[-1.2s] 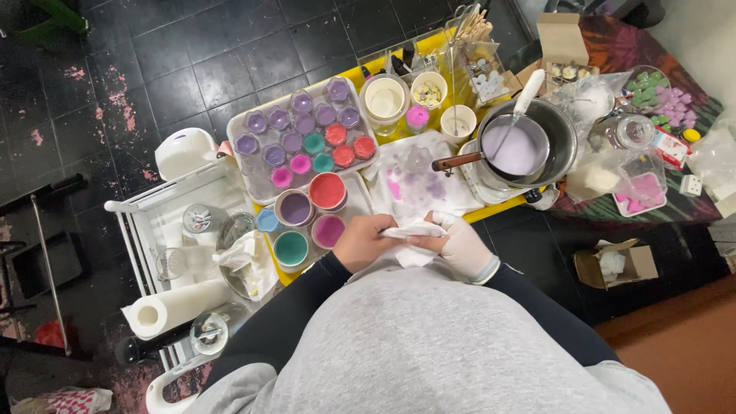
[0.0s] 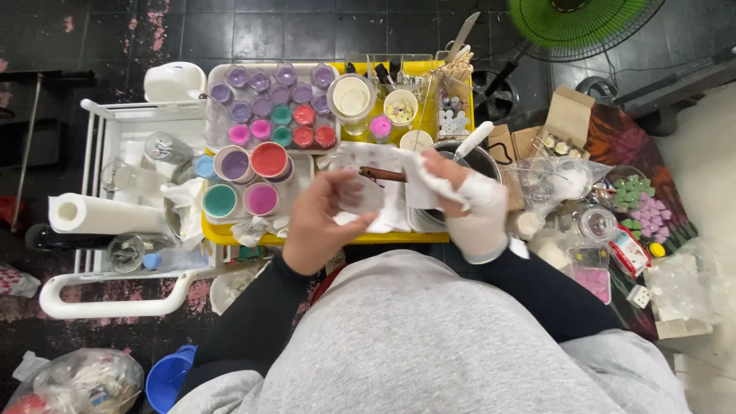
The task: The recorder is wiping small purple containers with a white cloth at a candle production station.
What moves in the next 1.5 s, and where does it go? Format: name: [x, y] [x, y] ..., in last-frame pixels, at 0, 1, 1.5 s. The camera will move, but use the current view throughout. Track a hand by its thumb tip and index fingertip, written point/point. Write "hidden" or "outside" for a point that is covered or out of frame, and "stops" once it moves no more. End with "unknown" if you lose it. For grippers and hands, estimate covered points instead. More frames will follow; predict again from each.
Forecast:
white cloth: [428, 184] [421, 224] [426, 212]
small clear container with purple wax: [359, 195] [379, 208] [396, 229]
left hand: [368, 214]/[351, 175] [390, 232]/[377, 194] [424, 259]/[407, 205]
right hand: [436, 182]/[431, 161] [425, 231]/[412, 218] [431, 224]/[386, 189]

